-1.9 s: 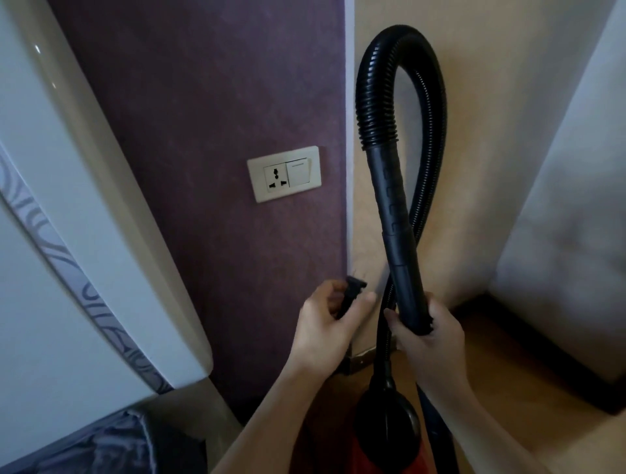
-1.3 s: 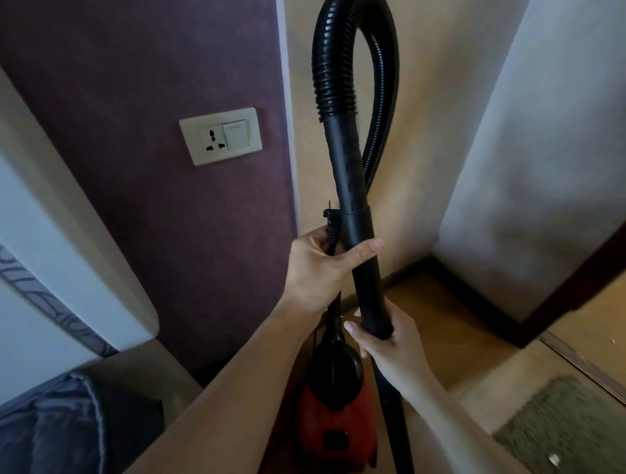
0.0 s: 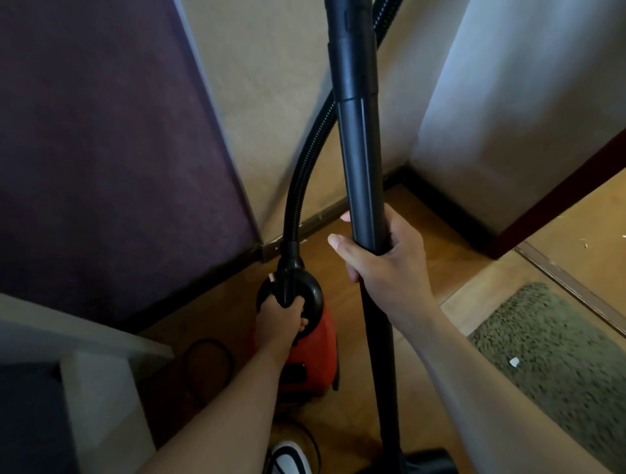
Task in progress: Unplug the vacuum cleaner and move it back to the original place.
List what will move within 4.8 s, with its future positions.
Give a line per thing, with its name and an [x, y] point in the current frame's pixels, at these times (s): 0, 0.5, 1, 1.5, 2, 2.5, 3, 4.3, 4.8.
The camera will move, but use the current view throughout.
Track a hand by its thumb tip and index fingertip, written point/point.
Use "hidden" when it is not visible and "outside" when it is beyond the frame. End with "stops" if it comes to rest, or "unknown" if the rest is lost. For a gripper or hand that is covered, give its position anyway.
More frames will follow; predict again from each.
red and black vacuum cleaner body: [298, 337] [306, 340] [375, 329] hidden hidden hidden hidden hidden hidden
black power plug with cord: [274, 284] [281, 275] [314, 189] hidden hidden hidden hidden hidden hidden
left hand: [298, 299]/[296, 302] [306, 293]/[304, 306] [376, 220]/[343, 253] unknown
right hand: [334, 235]/[344, 225] [345, 246]/[354, 231] unknown

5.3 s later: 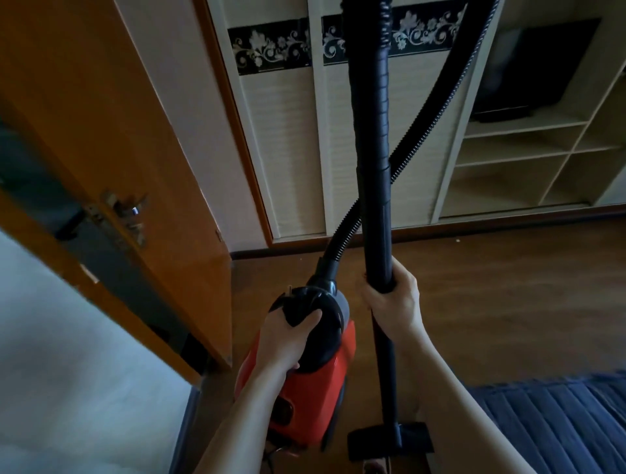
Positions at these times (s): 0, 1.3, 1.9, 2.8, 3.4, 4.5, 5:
red and black vacuum cleaner body: [301, 371] [407, 158] [462, 146] outside outside outside outside
black vacuum wand with hose and floor nozzle: [379, 256] [463, 108] [536, 108] outside outside outside outside
black power plug with cord: [289, 298] [414, 130] [476, 123] outside outside outside outside
left hand: [318, 308]/[309, 316] [428, 134]/[420, 146] [489, 130]/[477, 137] outside outside outside outside
right hand: [357, 280]/[373, 287] [447, 122]/[452, 119] [516, 119]/[521, 121] outside outside outside outside

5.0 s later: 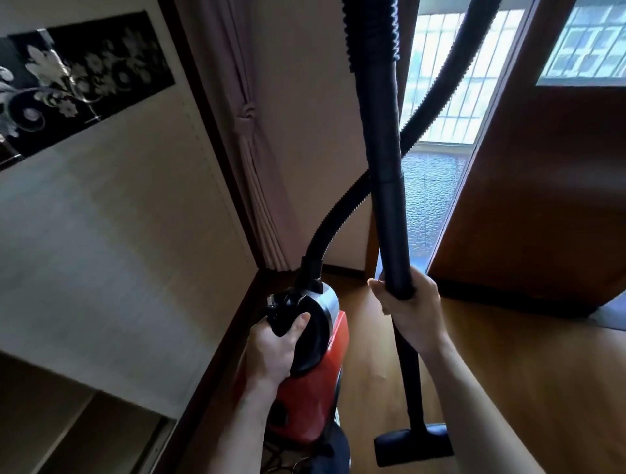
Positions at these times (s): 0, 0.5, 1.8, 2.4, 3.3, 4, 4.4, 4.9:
red and black vacuum cleaner body: [298, 371] [294, 227] [306, 231] [306, 287] [320, 306] stops
black vacuum wand with hose and floor nozzle: [395, 259] [363, 153] [339, 159] [324, 213] [331, 227] [331, 234] stops
black power plug with cord: [272, 308] [284, 203] [289, 218] [294, 272] [309, 291] stops
left hand: [306, 313]/[299, 323] [306, 205]/[300, 216] [307, 221]/[304, 224] [307, 274]/[304, 279] [320, 292]/[316, 299] [319, 296]/[316, 304] [320, 295]/[316, 301] [321, 292]/[317, 296]
right hand: [370, 285]/[381, 288] [346, 174]/[353, 175] [327, 171]/[338, 175] [316, 220]/[320, 217] [323, 228]/[328, 226] [323, 238]/[326, 241] stops

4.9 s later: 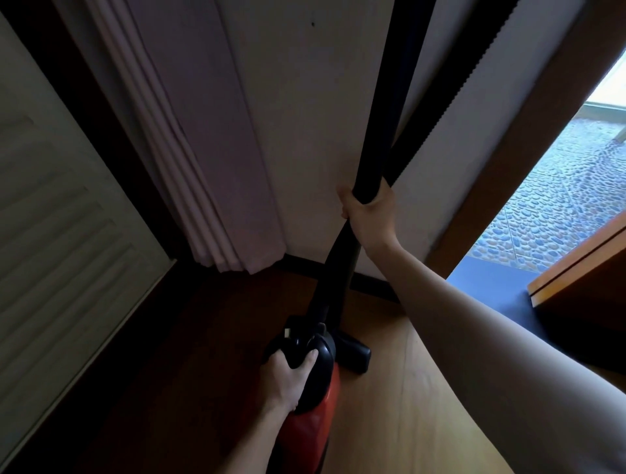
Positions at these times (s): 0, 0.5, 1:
left hand: [315, 350]/[303, 359] [311, 357]/[285, 347] [309, 339]/[282, 315]
right hand: [343, 187]/[355, 192] [343, 189]/[353, 183] [341, 228]/[360, 202]

